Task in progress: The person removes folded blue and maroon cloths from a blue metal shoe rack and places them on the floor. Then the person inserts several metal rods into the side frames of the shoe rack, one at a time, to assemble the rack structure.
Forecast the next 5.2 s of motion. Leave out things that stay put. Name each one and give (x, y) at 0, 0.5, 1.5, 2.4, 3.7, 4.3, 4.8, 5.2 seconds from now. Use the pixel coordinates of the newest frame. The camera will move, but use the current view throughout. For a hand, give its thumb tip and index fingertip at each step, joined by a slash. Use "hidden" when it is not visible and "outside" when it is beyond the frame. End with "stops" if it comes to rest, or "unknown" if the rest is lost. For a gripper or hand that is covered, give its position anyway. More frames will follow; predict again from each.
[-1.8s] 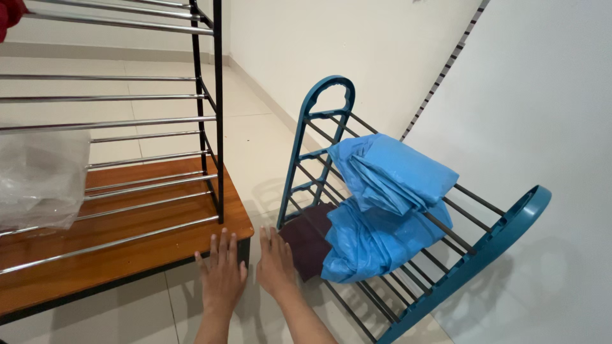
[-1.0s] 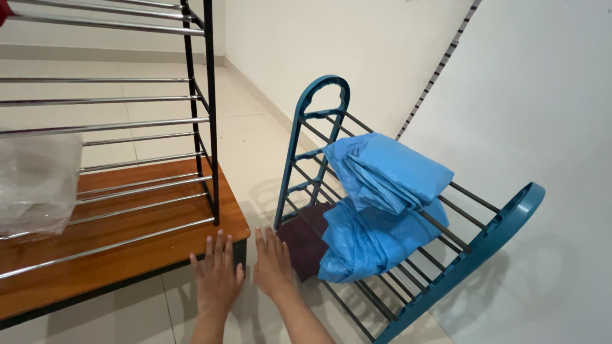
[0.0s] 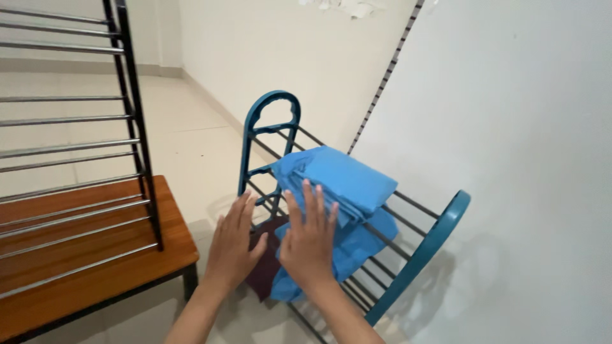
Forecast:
folded blue plastic cloth (square): (335, 182) (330, 180) (302, 190) (192, 308) outside outside outside outside
left hand: (264, 237)/(253, 199) (297, 210)/(299, 169) (257, 246)/(271, 214) (152, 317)/(154, 311) outside outside (213, 309)/(205, 276) (302, 286)/(292, 243)
right hand: (292, 231)/(289, 192) (338, 220)/(347, 181) (341, 217)/(326, 190) (227, 343)/(211, 329) outside outside (258, 339)/(253, 319) (352, 288)/(322, 245)

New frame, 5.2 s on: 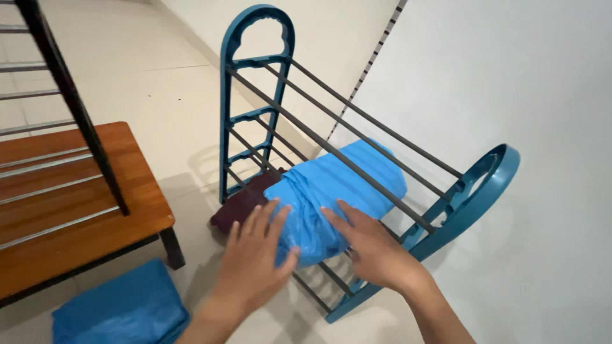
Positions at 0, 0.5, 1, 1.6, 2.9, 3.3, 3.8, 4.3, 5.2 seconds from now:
folded blue plastic cloth (long): (333, 199) (332, 192) (315, 196) (213, 257) (129, 329) (121, 327) (124, 322) (118, 299) (118, 299)
left hand: (299, 251)/(287, 204) (295, 253)/(309, 207) (271, 258)/(288, 217) (157, 225)/(156, 207) outside/(113, 336) outside/(85, 338) outside/(114, 319) (155, 328)/(126, 302) (191, 337)/(194, 301)
right hand: (354, 252)/(322, 205) (333, 248)/(323, 196) (324, 236)/(309, 201) (239, 273)/(224, 254) outside (174, 338)/(139, 334) (180, 326)/(162, 298) (161, 330)/(155, 300) (256, 277)/(242, 257)

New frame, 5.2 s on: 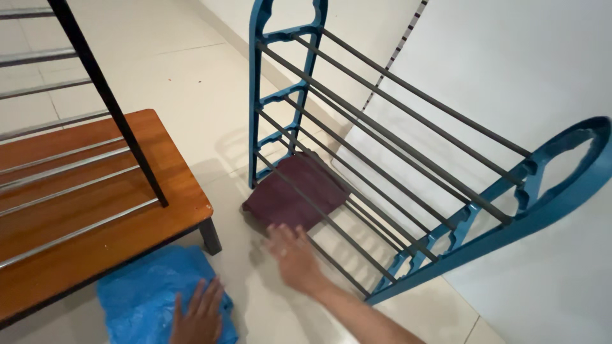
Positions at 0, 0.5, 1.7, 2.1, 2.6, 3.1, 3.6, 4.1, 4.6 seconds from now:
folded maroon cloth: (295, 194) (295, 194) (292, 195) (294, 198) (298, 200) (294, 210) (279, 245) (234, 288) (156, 318)
left hand: (220, 315)/(222, 281) (270, 273)/(270, 240) (275, 223)/(248, 203) (266, 210)/(253, 211) (265, 222)/(257, 218) (266, 241)/(261, 227) (252, 273)/(246, 254) (222, 296)/(210, 276) (153, 320)/(161, 309)
right hand: (281, 260)/(267, 240) (326, 230)/(309, 204) (299, 250)/(301, 223) (302, 243)/(311, 217) (303, 229)/(324, 221) (309, 226)/(321, 225) (298, 252)/(305, 247) (273, 293)/(281, 271) (206, 334)/(219, 291)

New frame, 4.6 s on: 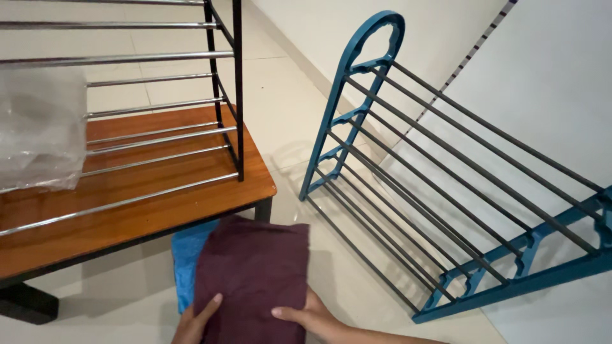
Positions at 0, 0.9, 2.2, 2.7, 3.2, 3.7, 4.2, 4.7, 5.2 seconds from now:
folded maroon cloth: (253, 282) (190, 264) (227, 251) stops
blue shoe rack: (440, 191) (440, 191) (440, 191) (440, 191) (433, 197) (425, 196) (426, 204) (435, 203) (437, 199)
left hand: (218, 295)/(220, 289) (210, 296)/(191, 269) (226, 289)/(209, 266) (276, 302)/(279, 281) (259, 289)/(255, 266) (235, 290)/(231, 273) (295, 234)/(301, 224) (311, 172)/(308, 153) (304, 161)/(297, 145)
right hand: (274, 312)/(281, 278) (236, 293)/(236, 264) (257, 300)/(244, 279) (348, 221)/(341, 209) (364, 204)/(368, 175) (376, 193)/(363, 176) (376, 207)/(361, 185) (356, 204)/(357, 178) (324, 184)/(322, 159)

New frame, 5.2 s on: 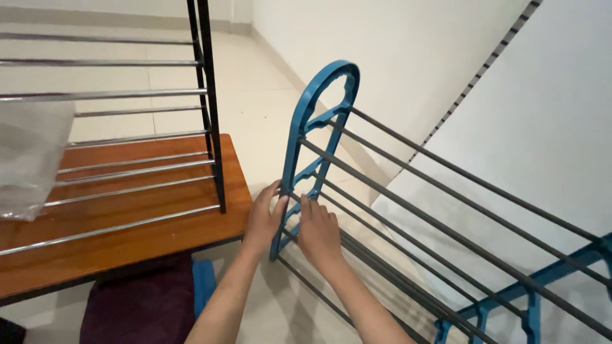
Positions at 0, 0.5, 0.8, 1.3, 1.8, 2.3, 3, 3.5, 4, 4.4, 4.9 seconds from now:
left hand: (286, 197)/(280, 180) (285, 195)/(283, 182) (286, 197)/(285, 183) (285, 174)/(284, 156) (295, 140)/(301, 135) (292, 139)/(302, 135) stops
right hand: (305, 222)/(304, 196) (300, 208)/(297, 194) (295, 205)/(296, 198) (327, 181)/(318, 158) (298, 150)/(306, 150) (297, 150)/(305, 151) (292, 149)/(313, 159) (289, 153)/(314, 168) (293, 154)/(314, 166) (297, 156)/(316, 165) (291, 159)/(310, 162)

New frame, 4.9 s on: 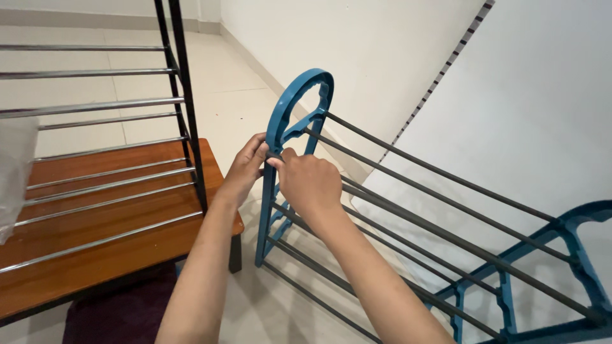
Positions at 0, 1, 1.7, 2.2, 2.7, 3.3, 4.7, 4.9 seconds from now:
blue shoe rack: (404, 244) (407, 247) (409, 241) (409, 241) (409, 241) (468, 244) (469, 239) (470, 237)
dark gray metal rod: (421, 225) (414, 225) (391, 222) (379, 215) (377, 213) (374, 207) (344, 224) (340, 229)
left hand: (269, 141)/(277, 137) (267, 149)/(271, 135) (322, 199)/(327, 186) (310, 190)/(317, 181) (384, 227)/(389, 210) (522, 300)/(532, 281) (453, 289)/(445, 278) (459, 297)/(452, 285)
right hand: (271, 163)/(290, 165) (353, 201)/(369, 205) (349, 208)/(348, 193) (435, 254)/(435, 226) (455, 258)/(463, 250) (602, 270)/outside (606, 292)/outside (607, 292)/outside

